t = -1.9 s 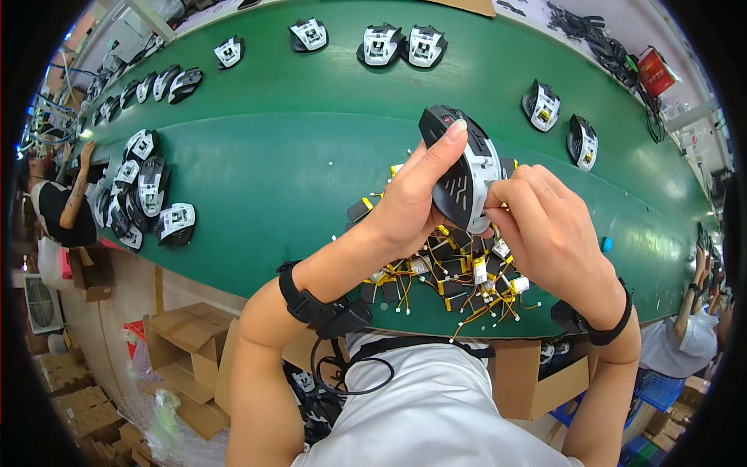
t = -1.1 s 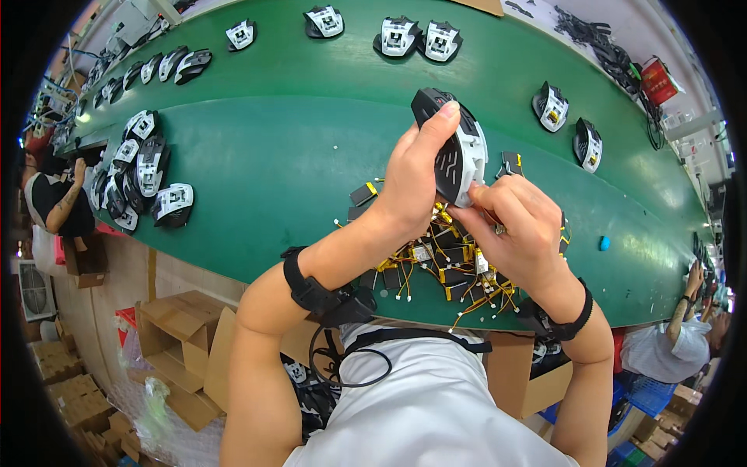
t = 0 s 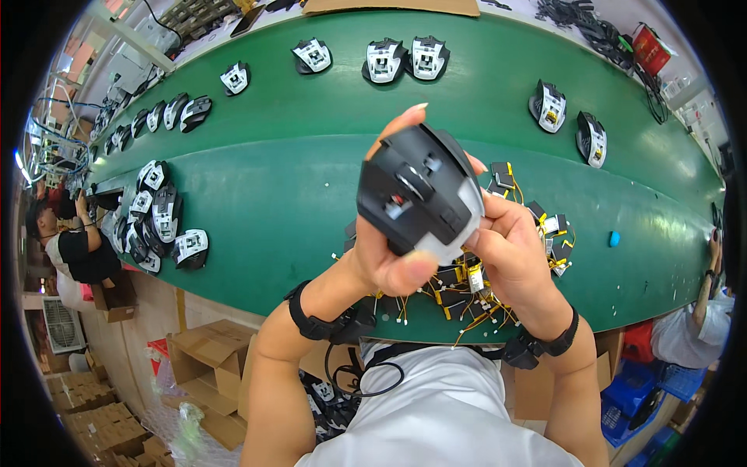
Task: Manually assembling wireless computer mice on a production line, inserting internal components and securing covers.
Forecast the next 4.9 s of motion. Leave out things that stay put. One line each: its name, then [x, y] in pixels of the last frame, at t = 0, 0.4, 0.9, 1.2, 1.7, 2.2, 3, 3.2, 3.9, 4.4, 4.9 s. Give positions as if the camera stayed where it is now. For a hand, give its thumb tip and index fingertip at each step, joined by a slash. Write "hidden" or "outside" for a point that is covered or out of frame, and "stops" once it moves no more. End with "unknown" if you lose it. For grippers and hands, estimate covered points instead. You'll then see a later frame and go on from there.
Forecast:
black and white mouse: [420, 194] [413, 167] [414, 172] [407, 177] [411, 173] [389, 195] [352, 177] [364, 182] [521, 107] [508, 124] [508, 124]
black and white mouse: [427, 58] [427, 58] [427, 58] [427, 58] [427, 58] [427, 58] [427, 58] [427, 58] [427, 58] [452, 56] [265, 150]
small silver battery with yellow tape and wires: hidden [523, 191] [457, 206] [443, 208] [444, 207] [457, 200] [422, 182] [430, 188] hidden hidden [535, 123]
left hand: [430, 263]/[410, 105] [384, 149]/[425, 111] [384, 132]/[442, 138] [384, 132]/[438, 139] [391, 137]/[441, 137] [408, 137]/[451, 150] [351, 128]/[407, 130] [361, 128]/[417, 132] [420, 150]/[411, 124] [373, 119]/[377, 110] [318, 99]/[357, 101]
right hand: [461, 233]/[440, 194] [517, 201]/[520, 170] [465, 209]/[459, 184] [456, 221]/[445, 184] [455, 230]/[451, 200] [468, 224]/[473, 217] [460, 228]/[433, 207] [477, 218]/[448, 177] [524, 102]/[539, 79] [473, 49]/[478, 38] [414, 160]/[429, 153]

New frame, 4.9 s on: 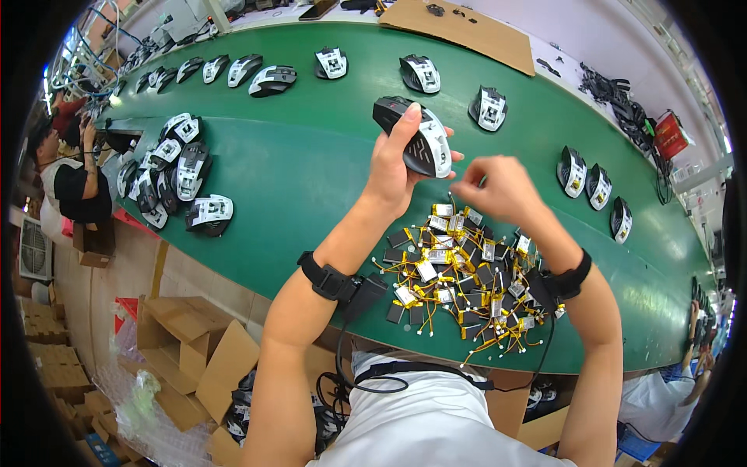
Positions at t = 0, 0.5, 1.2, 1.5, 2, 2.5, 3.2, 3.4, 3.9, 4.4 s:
black and white mouse: [416, 137] [399, 143] [336, 247] [337, 212] [338, 241] [491, 174] [488, 197] [477, 177] [432, 203] [436, 210]
small silver battery with yellow tape and wires: hidden [466, 210] hidden hidden hidden hidden hidden [539, 234] hidden hidden
left hand: [408, 107]/[435, 120] [426, 119]/[445, 128] [474, 147]/[504, 172] [443, 139]/[478, 160] [471, 149]/[492, 157] [451, 141]/[485, 154] [457, 153]/[487, 170] [476, 167]/[488, 136] [487, 264]/[503, 140] [478, 267]/[506, 157]
right hand: [461, 187]/[473, 184] [477, 178]/[472, 184] [526, 177]/[527, 181] [505, 184]/[504, 175] [530, 193]/[534, 193] [497, 232]/[505, 225] [495, 238]/[504, 235] [504, 232]/[510, 227] [511, 216]/[517, 219] [501, 216]/[509, 222]

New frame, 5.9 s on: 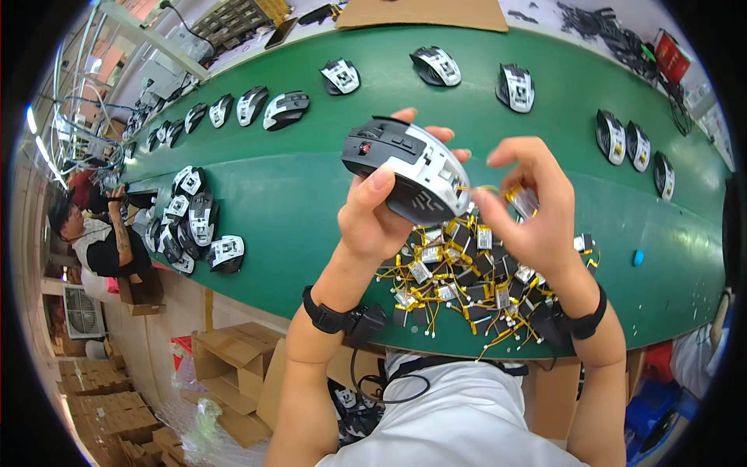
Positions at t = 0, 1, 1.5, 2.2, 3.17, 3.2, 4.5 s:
black and white mouse: [407, 169] [415, 181] [419, 186] [419, 183] [417, 181] [419, 181] [424, 196]
small silver battery with yellow tape and wires: [522, 201] hidden hidden [521, 209] [453, 215] [454, 215] [480, 180]
left hand: [381, 166]/[420, 112] [391, 163]/[440, 134] [406, 172]/[447, 138] [380, 155]/[453, 131] [388, 156]/[455, 139] [392, 159]/[458, 140] [468, 250]/[412, 123]
right hand: [480, 194]/[496, 158] [471, 230]/[490, 235] [473, 242]/[490, 246] [514, 236]/[509, 185] [472, 232]/[475, 212] [473, 230]/[479, 210] [489, 185]/[480, 193]

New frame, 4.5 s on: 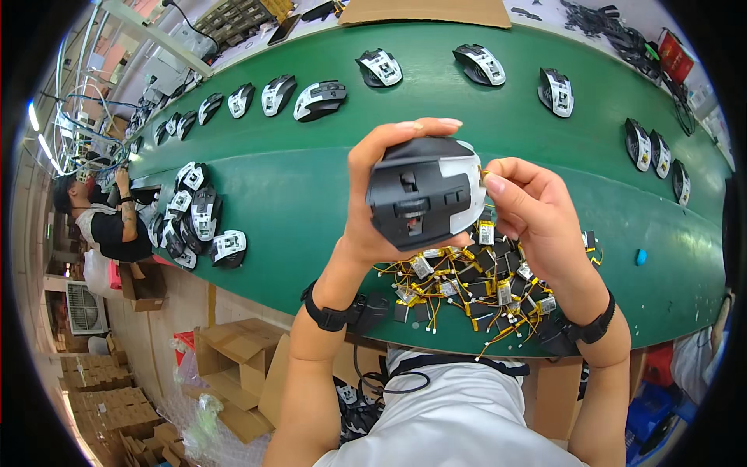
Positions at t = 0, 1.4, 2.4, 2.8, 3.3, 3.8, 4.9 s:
black and white mouse: [426, 193] [461, 189] [627, 139] stops
black and white mouse: [556, 92] [556, 92] [546, 88] [408, 162] [432, 170] [413, 155] [432, 199]
small silver battery with yellow tape and wires: [482, 177] [505, 206] hidden hidden hidden hidden hidden
left hand: [469, 247]/[414, 120] [451, 218]/[448, 115] [446, 157]/[449, 138] [441, 184]/[448, 125] [470, 218]/[473, 161] [444, 169]/[445, 138] [462, 256]/[478, 154]
right hand: [492, 182]/[482, 191] [473, 245]/[484, 147] [554, 91]/[551, 70] [508, 164]/[510, 134] [501, 191]/[503, 182] [502, 202]/[501, 193] [511, 165]/[510, 162]

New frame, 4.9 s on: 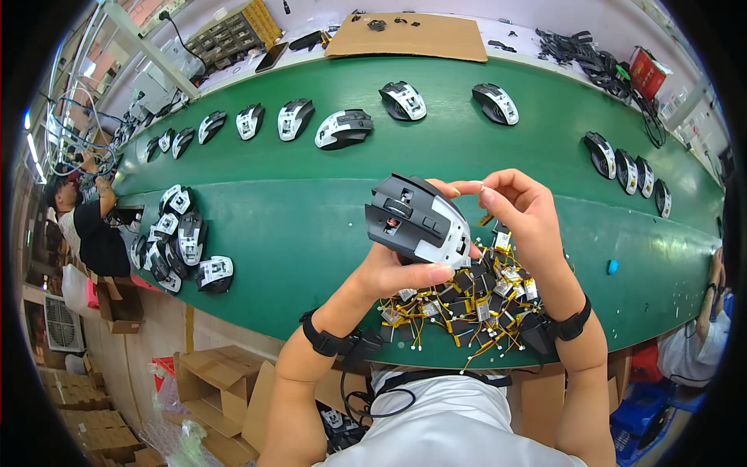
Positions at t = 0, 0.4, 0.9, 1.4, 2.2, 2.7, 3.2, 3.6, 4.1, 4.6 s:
black and white mouse: [419, 224] [419, 222] [425, 221] [428, 222] [417, 219] [422, 235] [410, 219] [409, 211] [398, 221] [393, 209]
small silver battery with yellow tape and wires: [489, 223] hidden hidden hidden hidden hidden [500, 212] [441, 233] [459, 224] [435, 230]
left hand: [444, 272]/[455, 184] [380, 177]/[450, 174] [400, 178]/[451, 192] [380, 181]/[436, 201] [364, 240]/[415, 159] [383, 281]/[417, 169] [356, 194]/[423, 164] [369, 179]/[435, 172] [389, 177]/[434, 181] [363, 175]/[423, 173]
right hand: [484, 193]/[483, 190] [468, 254]/[471, 250] [462, 255]/[466, 250] [442, 279]/[453, 262] [452, 255]/[430, 263] [447, 267]/[431, 268] [490, 213]/[489, 192] [448, 232]/[444, 213] [476, 232]/[467, 215] [449, 244]/[443, 223]

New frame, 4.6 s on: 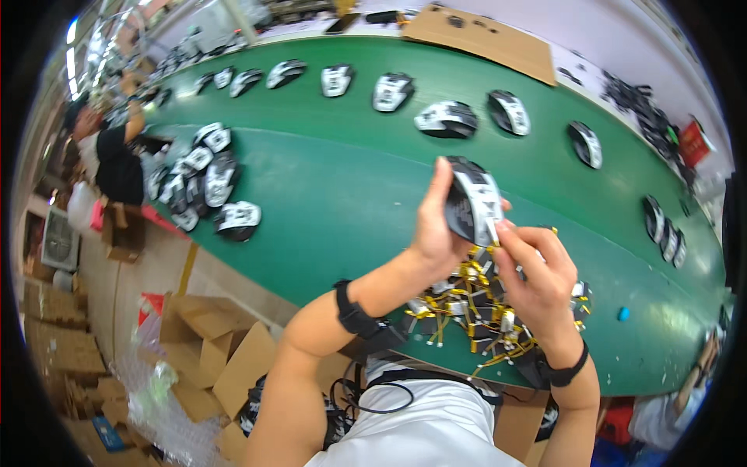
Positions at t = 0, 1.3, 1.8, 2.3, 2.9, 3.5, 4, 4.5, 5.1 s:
black and white mouse: [473, 201] [469, 204] [467, 204] [492, 215] [639, 206] [642, 212] [645, 220] stops
black and white mouse: [585, 145] [585, 145] [585, 145] [585, 145] [585, 145] [609, 177] [584, 254] [375, 245] [491, 185]
small silver battery with yellow tape and wires: [493, 233] [480, 235] [477, 231] [509, 254] hidden hidden hidden hidden hidden
left hand: [433, 160]/[490, 175] [425, 175]/[488, 166] [425, 161]/[488, 167] [472, 179]/[515, 172] [521, 218]/[516, 185] [502, 194]/[504, 179] [513, 198]/[509, 172] [485, 181]/[490, 160] [500, 187]/[510, 165]
right hand: [501, 251]/[504, 229] [495, 257]/[506, 241] [510, 269]/[501, 243] [519, 268]/[539, 206] [635, 199]/[648, 182] [601, 161]/[605, 138] [584, 157]/[589, 131] [504, 266]/[509, 237] [535, 239]/[529, 232]

